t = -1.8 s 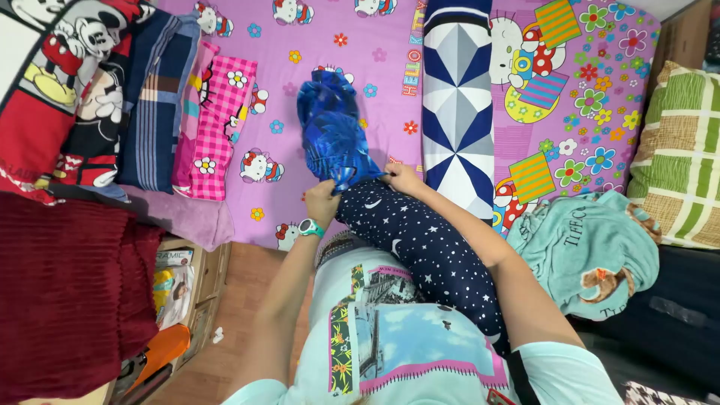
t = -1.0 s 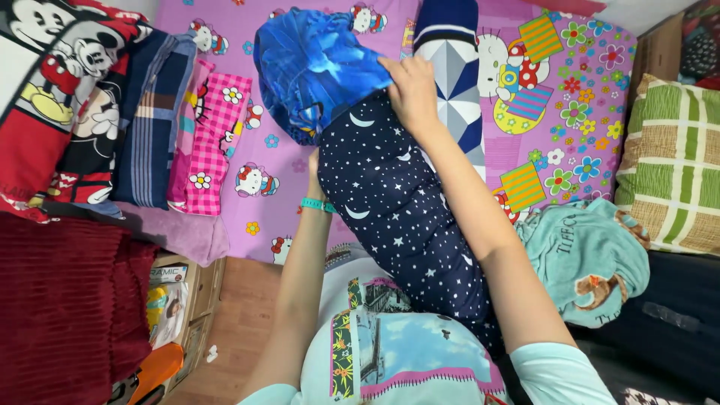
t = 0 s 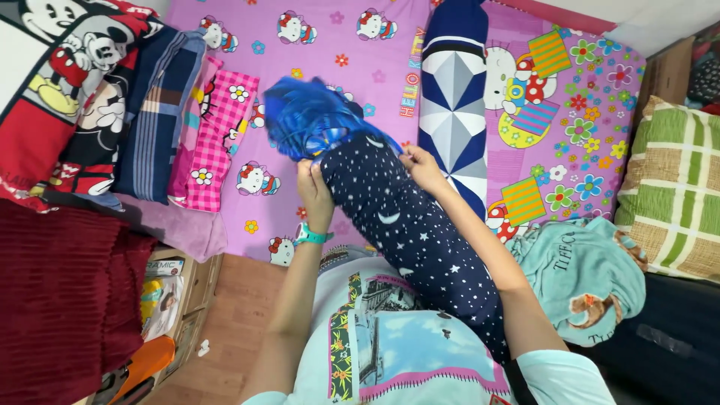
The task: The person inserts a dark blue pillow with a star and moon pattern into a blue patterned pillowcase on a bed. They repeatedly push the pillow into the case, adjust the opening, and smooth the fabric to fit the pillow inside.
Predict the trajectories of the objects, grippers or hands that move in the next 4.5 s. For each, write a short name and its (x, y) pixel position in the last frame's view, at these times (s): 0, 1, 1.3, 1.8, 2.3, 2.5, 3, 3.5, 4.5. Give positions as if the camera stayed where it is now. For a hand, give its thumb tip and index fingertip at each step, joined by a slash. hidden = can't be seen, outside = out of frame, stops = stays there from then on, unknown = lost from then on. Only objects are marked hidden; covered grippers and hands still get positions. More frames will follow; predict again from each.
navy star and moon bolster pillow: (403, 225) (395, 229) (418, 213) (400, 237) (417, 245) (422, 241) (417, 233) (421, 249) (420, 245)
blue leaf-patterned pillowcase: (312, 115) (298, 88) (327, 107) (314, 120) (372, 73) (390, 93) (375, 85) (350, 107) (399, 93)
left hand: (313, 163)/(318, 161) (301, 155)/(295, 155) (358, 203)/(359, 198) (277, 142)/(306, 145) (321, 2)/outside (376, 79)/(372, 78) (372, 134)/(370, 134) (408, 179)/(401, 177) (386, 181)/(387, 175)
right hand: (400, 150)/(397, 147) (357, 152)/(362, 140) (401, 119)/(409, 108) (367, 180)/(344, 150) (414, 183)/(406, 149) (417, 172)/(416, 148) (401, 154)/(403, 135) (401, 145)/(406, 131) (408, 149)/(403, 137)

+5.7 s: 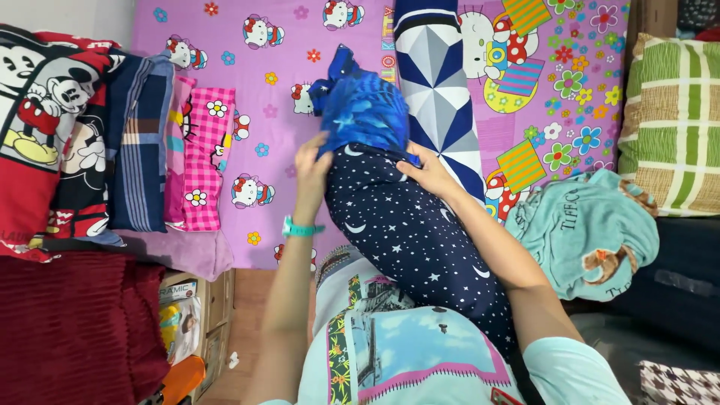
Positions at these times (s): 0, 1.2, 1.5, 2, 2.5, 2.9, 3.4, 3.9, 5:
navy star and moon bolster pillow: (407, 231) (426, 265) (425, 241) (422, 244) (401, 206) (412, 217) (411, 230) (406, 222) (406, 230)
blue leaf-patterned pillowcase: (362, 110) (330, 130) (312, 130) (276, 107) (316, 57) (304, 77) (278, 91) (309, 88) (330, 72)
left hand: (330, 161)/(324, 139) (369, 190)/(367, 187) (332, 180)/(326, 181) (382, 159)/(376, 159) (306, 125)/(283, 106) (334, 136)/(335, 125) (360, 149)/(363, 141) (313, 159)/(311, 146) (342, 124)/(344, 118)
right hand: (396, 166)/(406, 163) (371, 230)/(373, 201) (393, 187)/(390, 169) (381, 174)/(379, 160) (399, 137)/(385, 118) (398, 133)/(413, 98) (367, 135)/(353, 92) (363, 138)/(361, 123) (365, 121)/(378, 106)

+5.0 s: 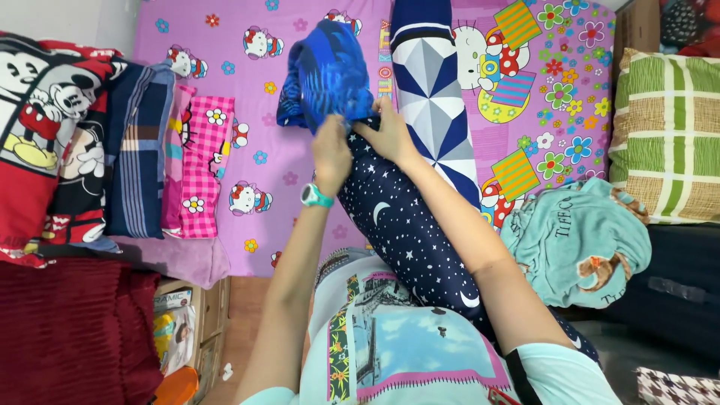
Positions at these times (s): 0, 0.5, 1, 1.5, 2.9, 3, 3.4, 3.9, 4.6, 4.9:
navy star and moon bolster pillow: (405, 231) (397, 213) (406, 223) (396, 245) (406, 232) (412, 233) (405, 254) (416, 232) (414, 245) (421, 230)
blue leaf-patterned pillowcase: (328, 77) (263, 95) (267, 103) (272, 112) (301, 150) (292, 160) (255, 157) (276, 125) (288, 126) (251, 144)
left hand: (340, 127)/(342, 120) (326, 149)/(321, 159) (291, 185)/(295, 187) (322, 154)/(313, 147) (320, 209)/(317, 213) (330, 212)/(330, 214) (305, 183)/(308, 185) (339, 191)/(328, 190) (331, 187)/(321, 183) (338, 157)/(327, 146)
right hand: (362, 124)/(375, 109) (384, 127)/(376, 118) (398, 182)/(409, 156) (376, 214)/(381, 181) (382, 158)/(378, 132) (380, 159)/(377, 137) (365, 239)/(354, 200) (384, 174)/(398, 162) (349, 184)/(362, 178) (329, 207)/(329, 206)

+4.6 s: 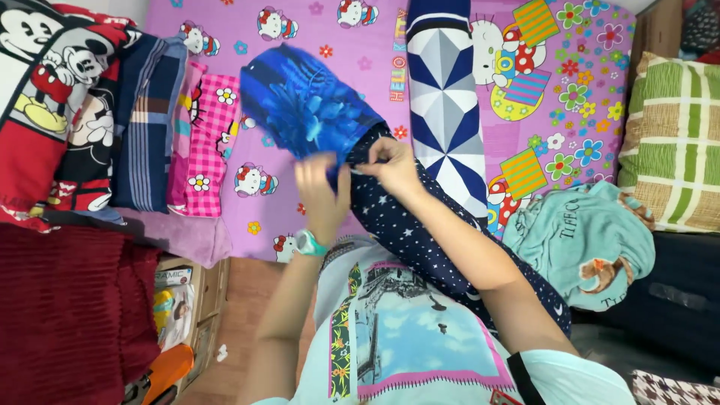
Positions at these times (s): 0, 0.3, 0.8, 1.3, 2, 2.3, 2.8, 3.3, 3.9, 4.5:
navy star and moon bolster pillow: (422, 234) (430, 220) (409, 224) (412, 230) (398, 232) (399, 236) (395, 205) (411, 222) (452, 159) (456, 106)
blue leaf-patterned pillowcase: (304, 104) (265, 119) (288, 123) (296, 121) (317, 134) (321, 127) (314, 108) (359, 121) (339, 101) (337, 90)
left hand: (344, 169)/(334, 164) (350, 141)/(340, 128) (335, 143)/(334, 141) (354, 148)/(353, 148) (303, 140)/(277, 124) (312, 140)/(307, 146) (327, 120)/(323, 124) (330, 151)/(350, 159) (268, 96)/(249, 81) (398, 133)/(385, 124)
right hand: (360, 168)/(374, 163) (339, 190)/(339, 188) (388, 166)/(395, 143) (359, 176)/(370, 130) (365, 184)/(360, 168) (367, 189)/(361, 174) (408, 152)/(404, 139) (412, 168)/(409, 161) (453, 107)/(446, 98) (430, 149)/(423, 119)

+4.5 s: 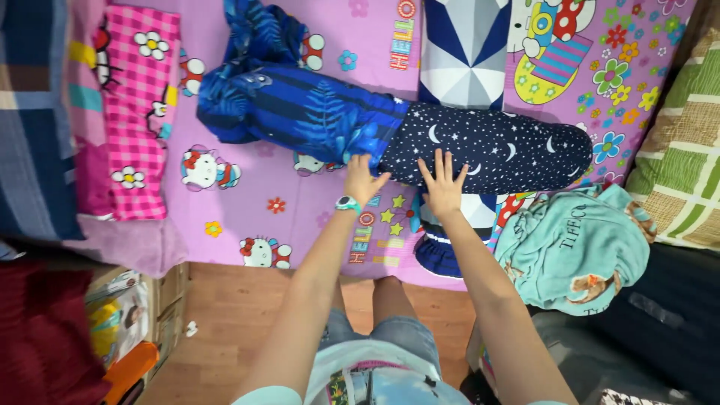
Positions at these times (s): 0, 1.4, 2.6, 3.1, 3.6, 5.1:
navy star and moon bolster pillow: (467, 146) (397, 236) (423, 331) (413, 346) (430, 351) (429, 374)
blue leaf-patterned pillowcase: (302, 107) (289, 111) (304, 189) (313, 194) (249, 231) (290, 235)
left hand: (385, 175)/(368, 158) (358, 197)/(332, 190) (297, 251)/(285, 231) (285, 257)/(275, 230) (304, 275)/(290, 252) (361, 284)/(353, 276)
right hand: (424, 196)/(419, 157) (393, 203)/(412, 179) (450, 273)/(442, 248) (451, 293)/(437, 264) (416, 270)/(406, 255) (368, 257)/(362, 242)

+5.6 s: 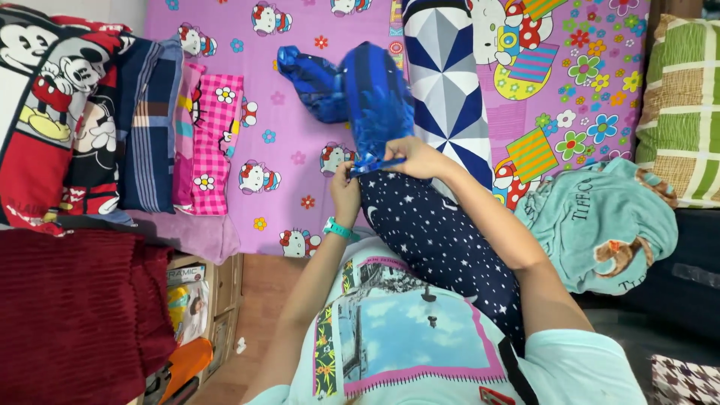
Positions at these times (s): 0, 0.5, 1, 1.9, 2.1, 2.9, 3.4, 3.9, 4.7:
navy star and moon bolster pillow: (433, 242) (438, 231) (446, 252) (443, 256) (440, 263) (438, 257) (436, 252) (432, 257) (452, 243)
blue leaf-patterned pillowcase: (366, 99) (322, 110) (319, 103) (360, 125) (370, 116) (353, 107) (374, 94) (383, 89) (343, 119)
left hand: (358, 172)/(358, 165) (350, 148)/(352, 149) (399, 165)/(393, 160) (367, 231)/(371, 224) (325, 145)/(325, 136) (336, 120)/(338, 126) (356, 133)/(360, 122) (356, 132)/(371, 123) (374, 160)/(377, 161)
right hand: (385, 171)/(392, 167) (397, 193)/(399, 147) (391, 166)/(394, 127) (402, 177)/(400, 168) (391, 189)/(389, 180) (397, 187)/(395, 175) (402, 180)/(400, 167) (390, 188)/(386, 179) (426, 157)/(429, 152)

